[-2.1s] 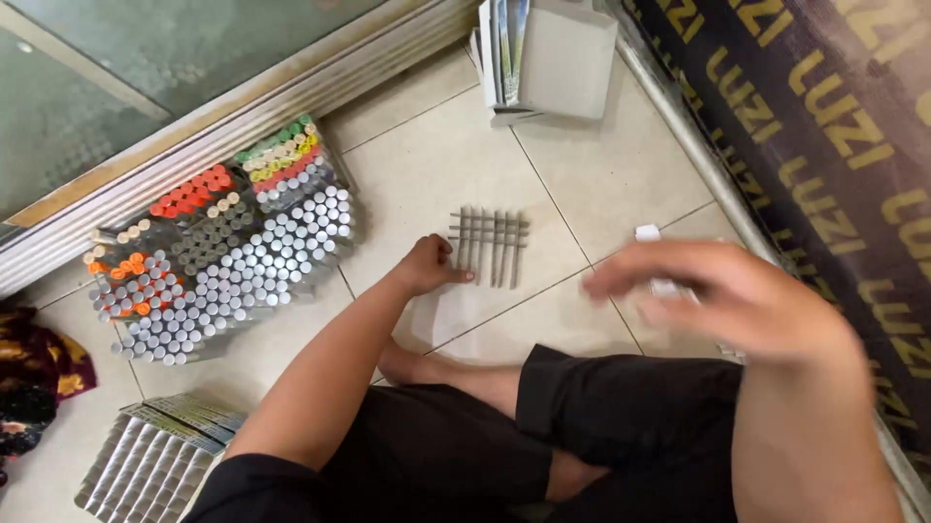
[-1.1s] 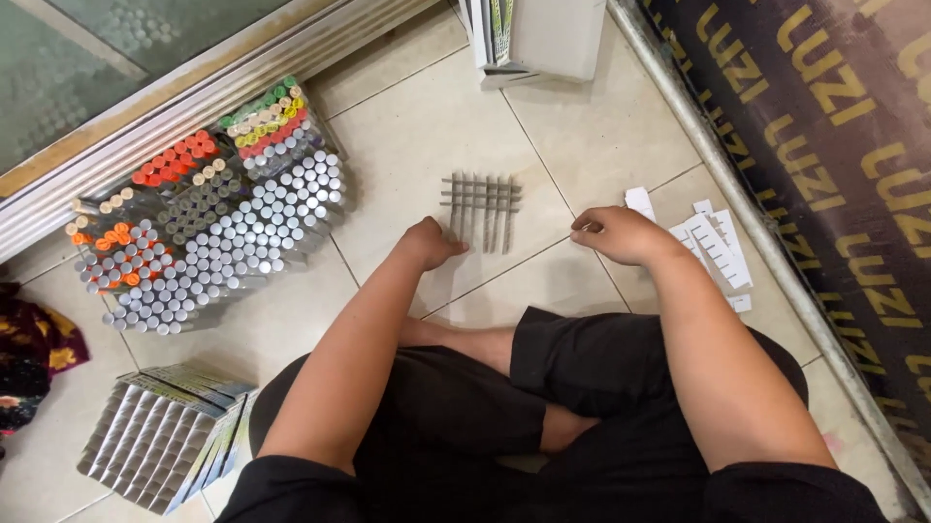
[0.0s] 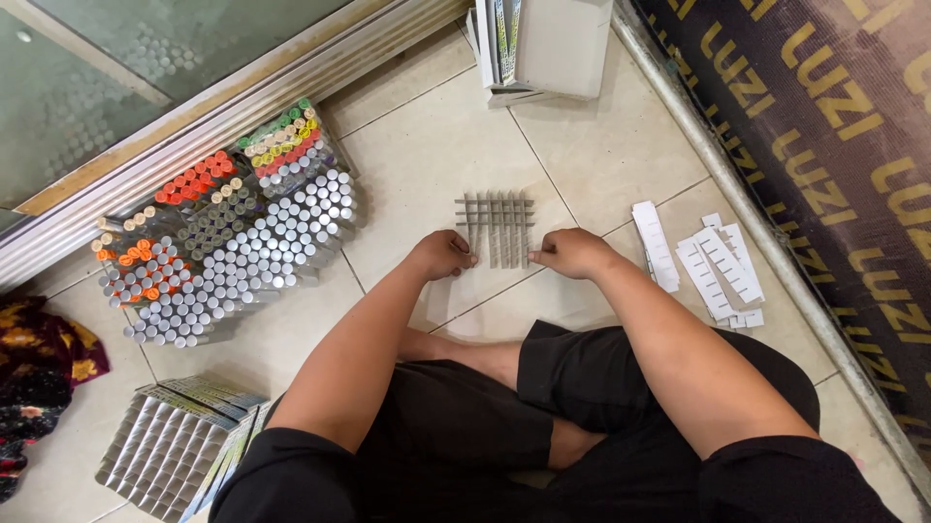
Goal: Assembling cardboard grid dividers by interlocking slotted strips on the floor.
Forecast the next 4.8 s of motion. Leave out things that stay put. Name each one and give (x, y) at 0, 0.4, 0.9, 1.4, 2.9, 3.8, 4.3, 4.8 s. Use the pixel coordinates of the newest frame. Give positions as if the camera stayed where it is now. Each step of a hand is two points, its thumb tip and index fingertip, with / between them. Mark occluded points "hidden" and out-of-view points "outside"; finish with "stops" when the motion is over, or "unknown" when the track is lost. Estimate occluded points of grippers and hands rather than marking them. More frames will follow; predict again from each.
slotted cardboard strip: (655, 244) (655, 244) (655, 244) (670, 261) (570, 243) (501, 236) (470, 248) (476, 250)
left hand: (474, 261)/(464, 254) (471, 259)/(463, 252) (486, 263)/(462, 254) (482, 261)/(461, 252) (491, 253)/(475, 243) (500, 233)/(502, 226) (475, 215)/(466, 181) (467, 223)/(466, 214)
right hand: (531, 257)/(546, 257) (527, 259)/(540, 259) (543, 251)/(552, 251) (654, 236)/(662, 230) (565, 215)/(566, 207) (514, 213)/(514, 221) (533, 224)/(524, 216) (545, 222)/(542, 216)

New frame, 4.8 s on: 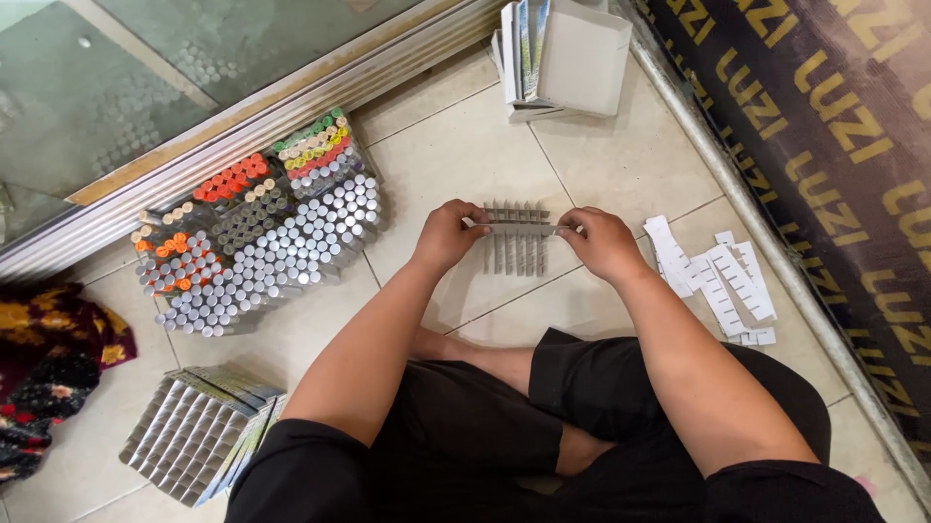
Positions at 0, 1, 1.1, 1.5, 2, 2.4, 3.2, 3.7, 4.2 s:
left hand: (487, 228)/(486, 220) (498, 271)/(475, 263) stops

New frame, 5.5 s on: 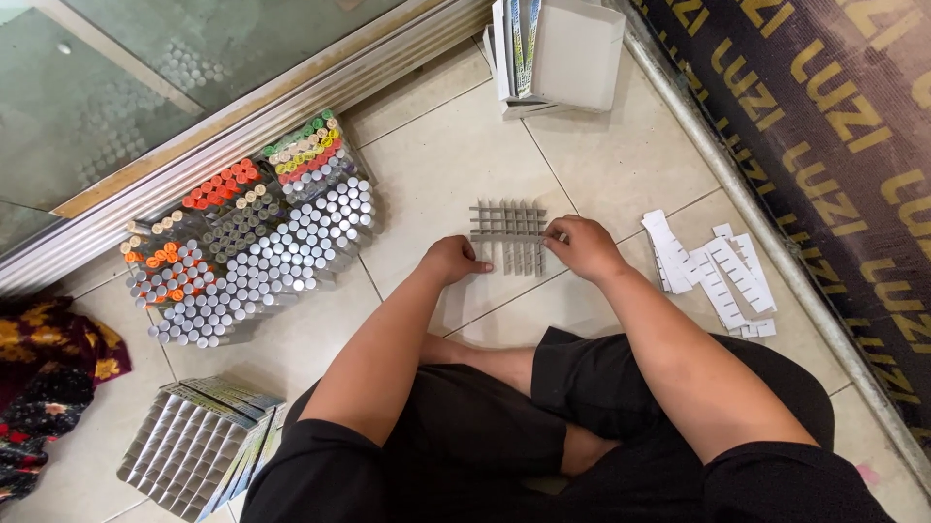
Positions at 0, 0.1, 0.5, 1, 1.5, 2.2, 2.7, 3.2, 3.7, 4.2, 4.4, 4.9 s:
right hand: (548, 241)/(547, 240) (549, 241)/(548, 239) (550, 242)/(548, 240) (546, 242)/(545, 240) (546, 245)/(543, 240) (549, 246)/(542, 237) (522, 266)/(516, 255) (531, 258)/(527, 253) (530, 262)/(521, 257) (544, 253)/(536, 252) (543, 256)/(535, 254) (558, 246)/(556, 243)

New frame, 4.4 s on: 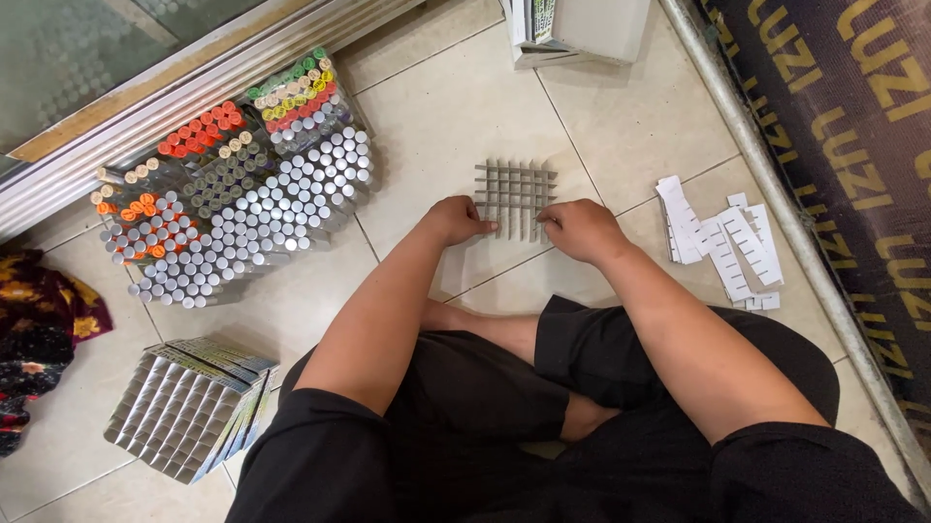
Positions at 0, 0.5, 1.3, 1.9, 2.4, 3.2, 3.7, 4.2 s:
slotted cardboard strip: hidden (681, 216) (681, 216) (683, 224) (686, 224) (598, 227) (535, 216) (539, 207)
left hand: (496, 229)/(473, 226) (494, 225)/(472, 225) (484, 216)/(472, 218) (486, 230)/(468, 229) (482, 240)/(461, 237) (527, 234)/(516, 217) (518, 211)/(517, 202) (500, 205)/(501, 197)
right hand: (553, 221)/(544, 219) (569, 211)/(567, 207) (578, 203)/(578, 199) (665, 208)/(687, 194) (677, 208)/(698, 195) (584, 200)/(575, 183) (556, 219)/(557, 216) (580, 213)/(578, 204)

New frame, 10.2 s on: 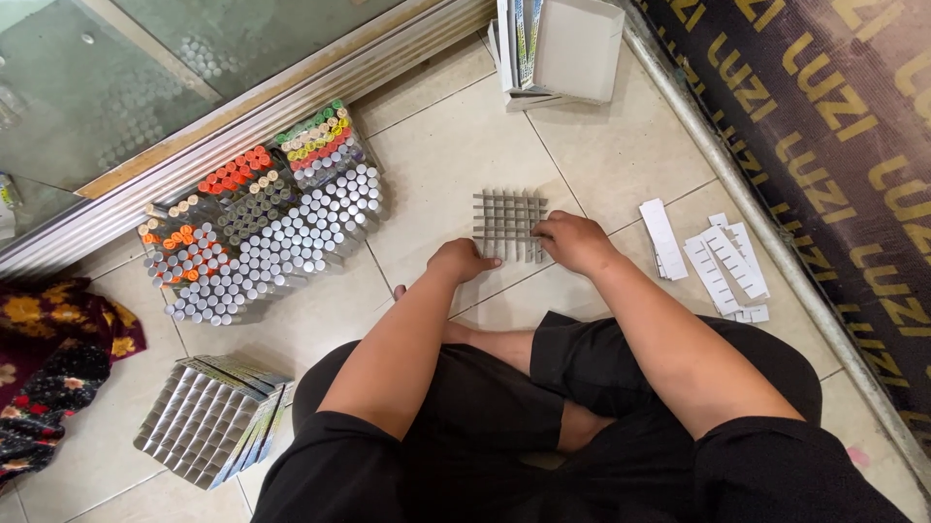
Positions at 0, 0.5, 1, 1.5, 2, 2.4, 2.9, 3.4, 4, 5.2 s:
slotted cardboard strip: (663, 238) (663, 238) (663, 238) (663, 238) (663, 238) (663, 238) (663, 238) (663, 238) (653, 231) (531, 230)
left hand: (501, 266)/(474, 262) (502, 266)/(476, 262) (502, 267)/(476, 263) (500, 265)/(477, 262) (500, 264)/(476, 261) (499, 264)/(476, 262) (494, 258)/(475, 258) (492, 257)/(475, 259) (487, 264)/(474, 262) (506, 230)/(499, 227)
right hand: (543, 241)/(536, 236) (547, 243)/(537, 236) (548, 249)/(535, 240) (547, 250)/(534, 240) (544, 245)/(535, 238) (543, 246)/(533, 238) (546, 244)/(542, 239) (563, 232)/(559, 228) (642, 225)/(661, 217) (559, 228)/(557, 219)

